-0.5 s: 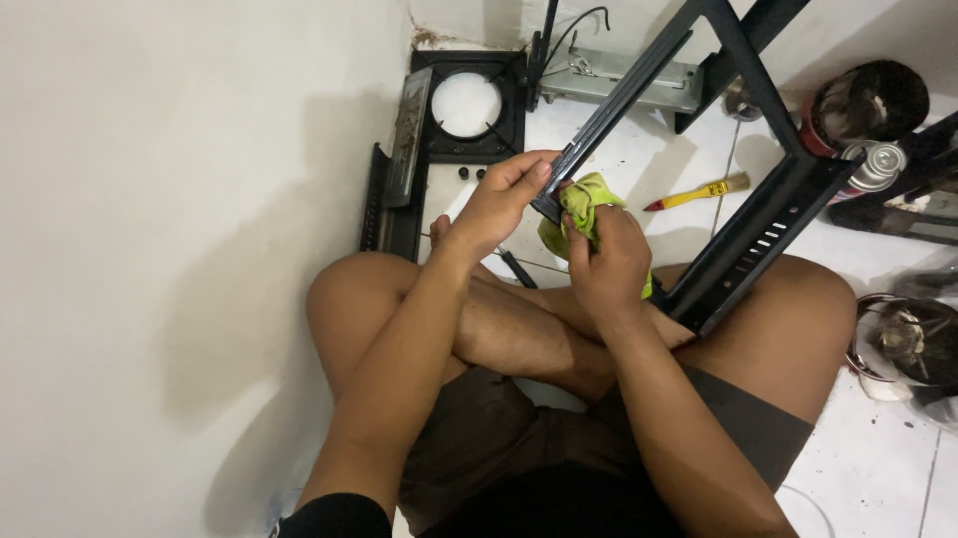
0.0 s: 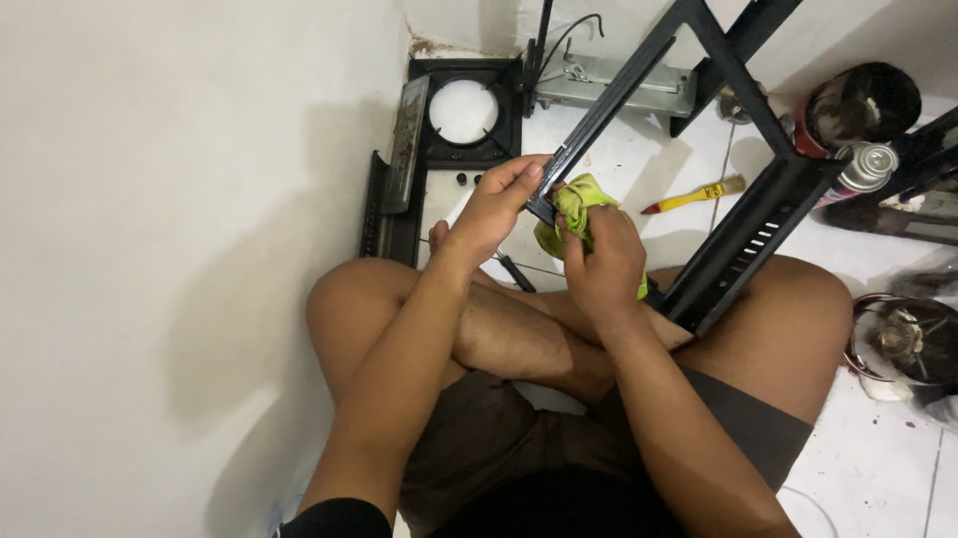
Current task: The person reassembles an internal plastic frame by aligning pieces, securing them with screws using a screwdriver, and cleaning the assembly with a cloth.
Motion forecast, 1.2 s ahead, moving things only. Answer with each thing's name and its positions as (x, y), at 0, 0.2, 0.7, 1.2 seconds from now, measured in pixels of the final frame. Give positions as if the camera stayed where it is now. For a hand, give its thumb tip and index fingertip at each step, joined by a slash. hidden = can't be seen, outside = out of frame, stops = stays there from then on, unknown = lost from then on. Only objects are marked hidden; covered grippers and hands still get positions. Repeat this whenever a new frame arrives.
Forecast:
yellow-green cloth: (578, 208) (580, 205) (597, 197) (594, 195)
right hand: (559, 217)/(576, 226) (566, 213)/(581, 222) (587, 201)/(597, 204) (584, 200)/(594, 204)

